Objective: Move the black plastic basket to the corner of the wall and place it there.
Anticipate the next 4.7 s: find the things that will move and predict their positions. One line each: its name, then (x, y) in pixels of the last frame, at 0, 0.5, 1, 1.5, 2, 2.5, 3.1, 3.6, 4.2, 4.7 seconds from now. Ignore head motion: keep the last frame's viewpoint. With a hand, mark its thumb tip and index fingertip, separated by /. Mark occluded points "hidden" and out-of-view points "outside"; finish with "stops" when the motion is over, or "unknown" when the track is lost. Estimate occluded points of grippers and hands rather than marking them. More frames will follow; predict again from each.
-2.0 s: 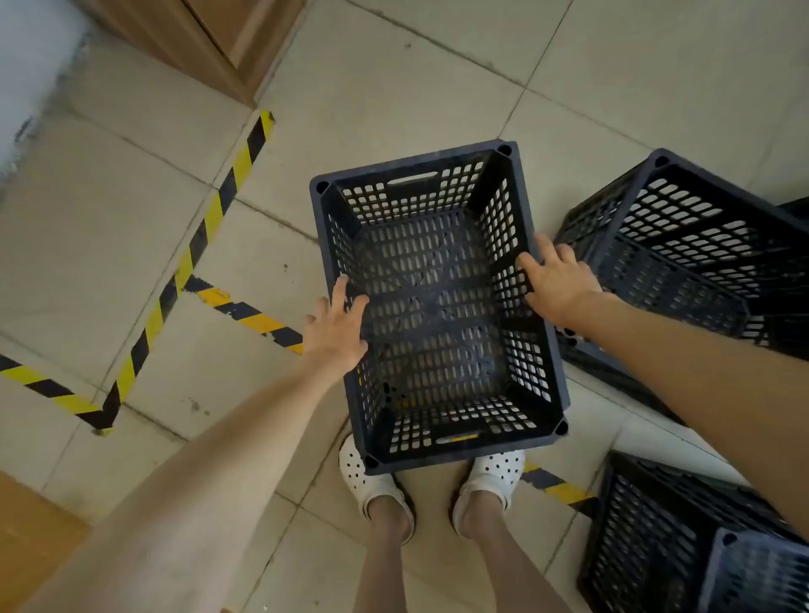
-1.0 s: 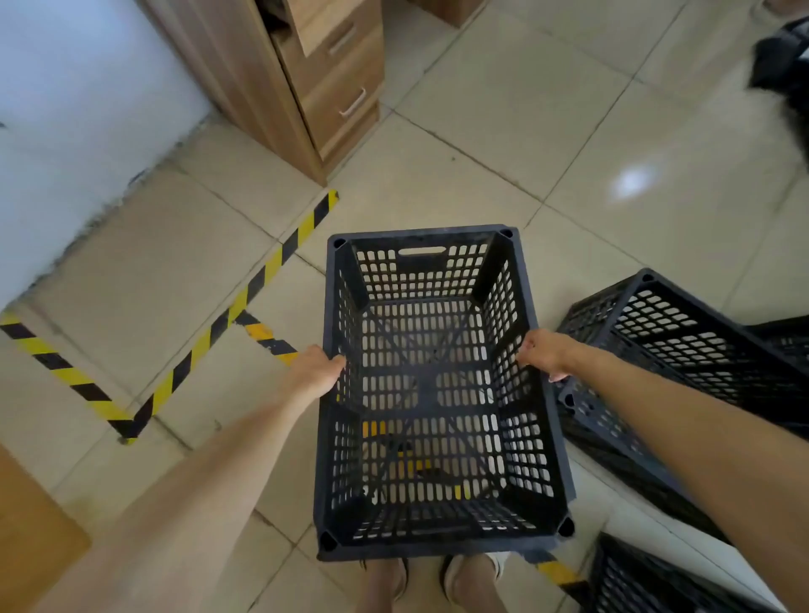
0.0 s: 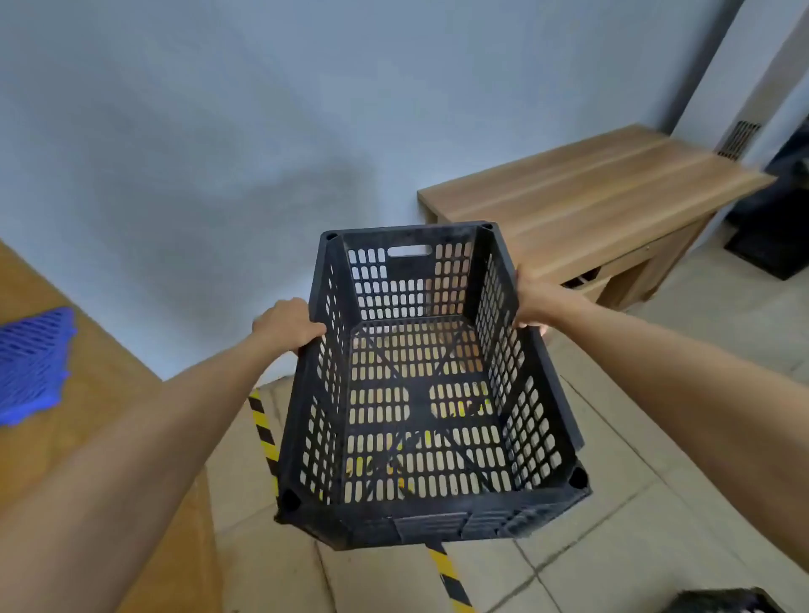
black plastic basket: (423, 389) (382, 327) (350, 282) (334, 296) (354, 340) (366, 370) (368, 381) stops
left hand: (323, 324)/(307, 329) (288, 272)/(272, 277) (262, 260)/(251, 263) (264, 278)/(255, 281) (298, 332)/(289, 337) (315, 368)/(308, 366) (322, 374)/(312, 375) (325, 359)/(314, 362) (328, 273)/(328, 265) (339, 208)/(347, 195)
right hand: (509, 328)/(516, 275) (447, 257)/(447, 247) (395, 220)/(395, 214) (373, 244)/(372, 238) (387, 292)/(388, 290) (400, 327)/(403, 327) (398, 336)/(401, 334) (389, 330)/(392, 329) (370, 263)/(361, 258) (381, 202)/(373, 191)

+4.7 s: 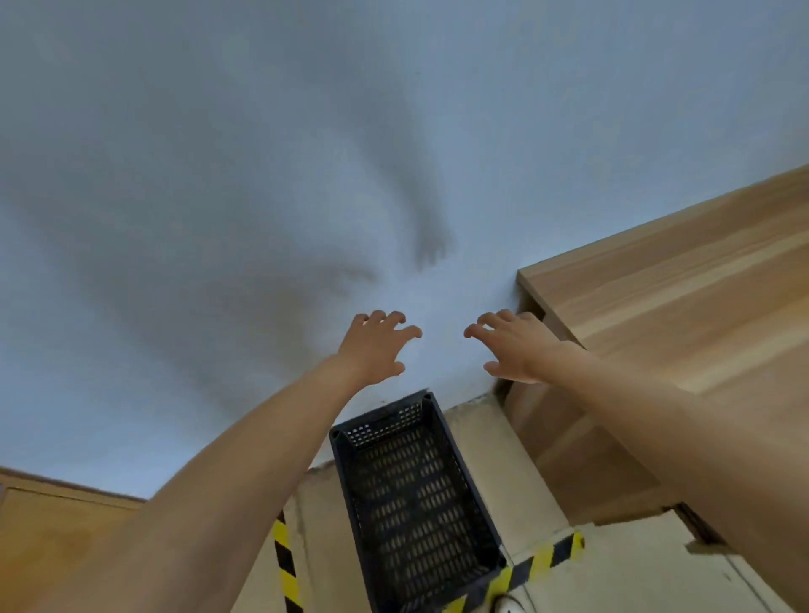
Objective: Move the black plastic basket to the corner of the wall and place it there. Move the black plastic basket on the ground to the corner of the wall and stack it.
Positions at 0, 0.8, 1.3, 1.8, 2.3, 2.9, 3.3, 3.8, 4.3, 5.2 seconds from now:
left hand: (403, 360)/(418, 328) outside unknown
right hand: (483, 359)/(464, 326) outside unknown

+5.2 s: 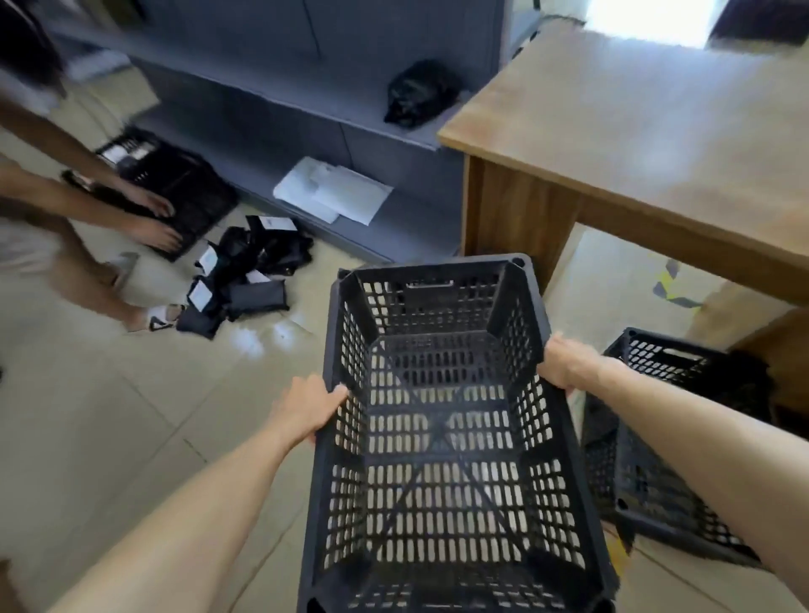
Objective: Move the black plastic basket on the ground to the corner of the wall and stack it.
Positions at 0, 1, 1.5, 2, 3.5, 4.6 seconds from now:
black plastic basket: (445, 436) (375, 570) outside hidden hidden outside
left hand: (346, 383)/(321, 409) outside unknown
right hand: (543, 363)/(555, 346) (401, 340)/(383, 288) outside unknown

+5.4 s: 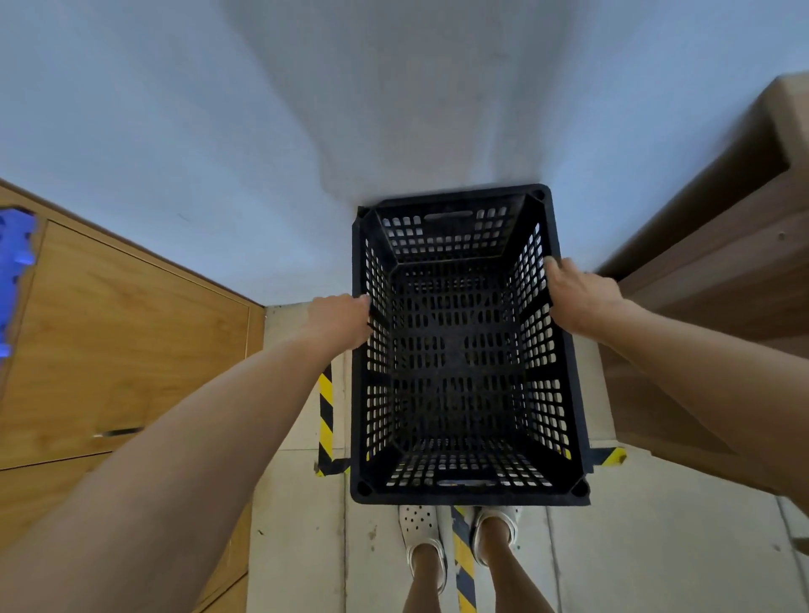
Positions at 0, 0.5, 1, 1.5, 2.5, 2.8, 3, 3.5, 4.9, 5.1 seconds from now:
black plastic basket: (461, 348) (480, 388) stops
left hand: (366, 318)/(359, 303) (442, 197)/(452, 144) (654, 215)/(743, 128) unknown
right hand: (561, 303)/(553, 260) (586, 192)/(581, 136) outside unknown

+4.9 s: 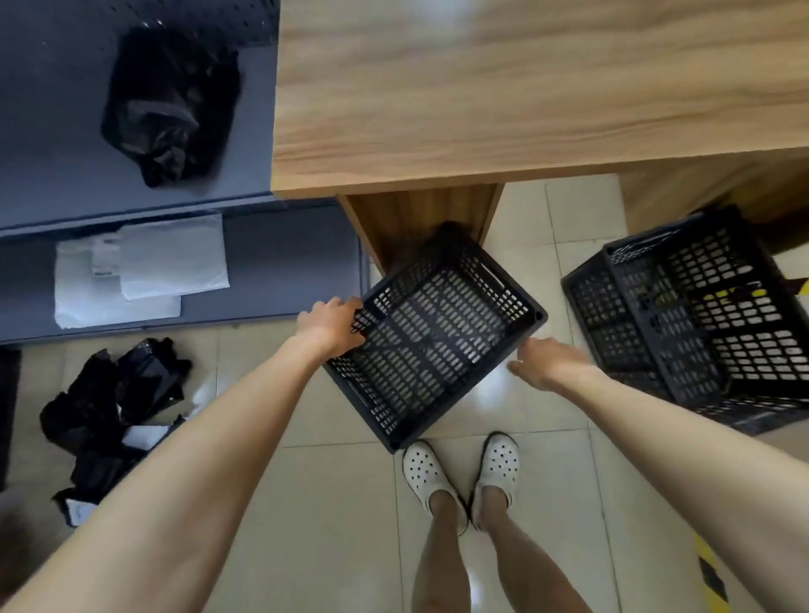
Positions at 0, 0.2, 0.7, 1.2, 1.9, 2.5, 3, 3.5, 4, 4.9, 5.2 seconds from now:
black plastic basket with torn label: (430, 337) (430, 337) (431, 338) (433, 356) (414, 368) (402, 438) (338, 567) outside outside hidden hidden
left hand: (365, 334)/(361, 300) (377, 335)/(371, 303) (383, 320)/(368, 286) (391, 313)/(372, 306) (357, 329)/(329, 330) (298, 448)/(254, 455) outside unknown
right hand: (509, 353)/(517, 348) (494, 359)/(504, 363) (481, 355)/(493, 363) (486, 368)/(497, 375) (487, 361)/(508, 367) (490, 376)/(508, 378) (345, 506)/(356, 423) outside unknown

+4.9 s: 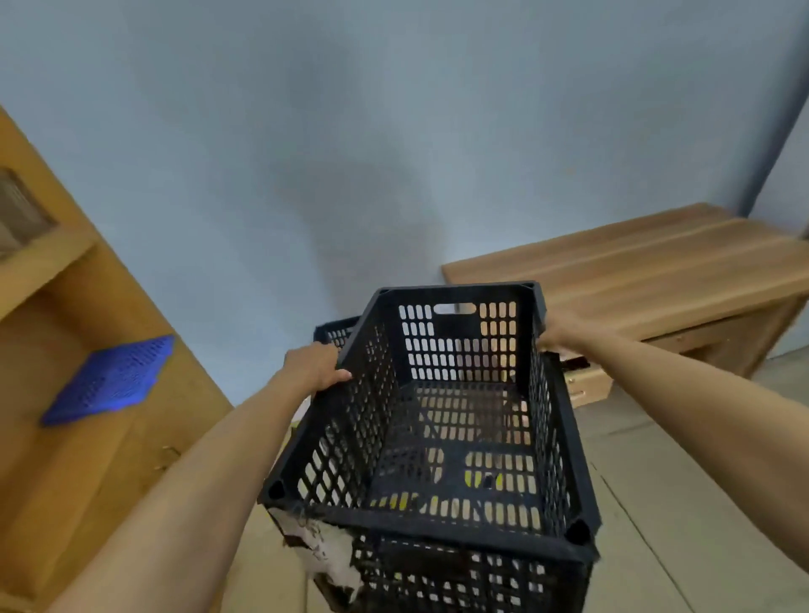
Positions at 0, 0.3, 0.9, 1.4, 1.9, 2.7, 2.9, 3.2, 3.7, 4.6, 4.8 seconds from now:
black plastic basket with torn label: (445, 449) (369, 410) (360, 338) (333, 311) (332, 311) (337, 306) (343, 307) (344, 306) (342, 304) (344, 311) (344, 311)
left hand: (352, 372)/(330, 366) (291, 361)/(270, 363) (294, 319)/(278, 321) (279, 310)/(269, 309) (284, 313)/(279, 313) (286, 314)/(277, 311) (292, 314)/(283, 311) (293, 313)/(283, 310) (288, 315)/(282, 312) (284, 322)/(279, 312) (246, 340)/(242, 329)
right hand: (538, 348)/(541, 345) (455, 332)/(460, 334) (416, 287)/(425, 280) (382, 278)/(394, 264) (379, 283)/(391, 271) (375, 281)/(386, 271) (383, 281)/(393, 272) (384, 281)/(394, 272) (384, 282)/(393, 275) (348, 284)/(344, 272) (299, 287)/(291, 282)

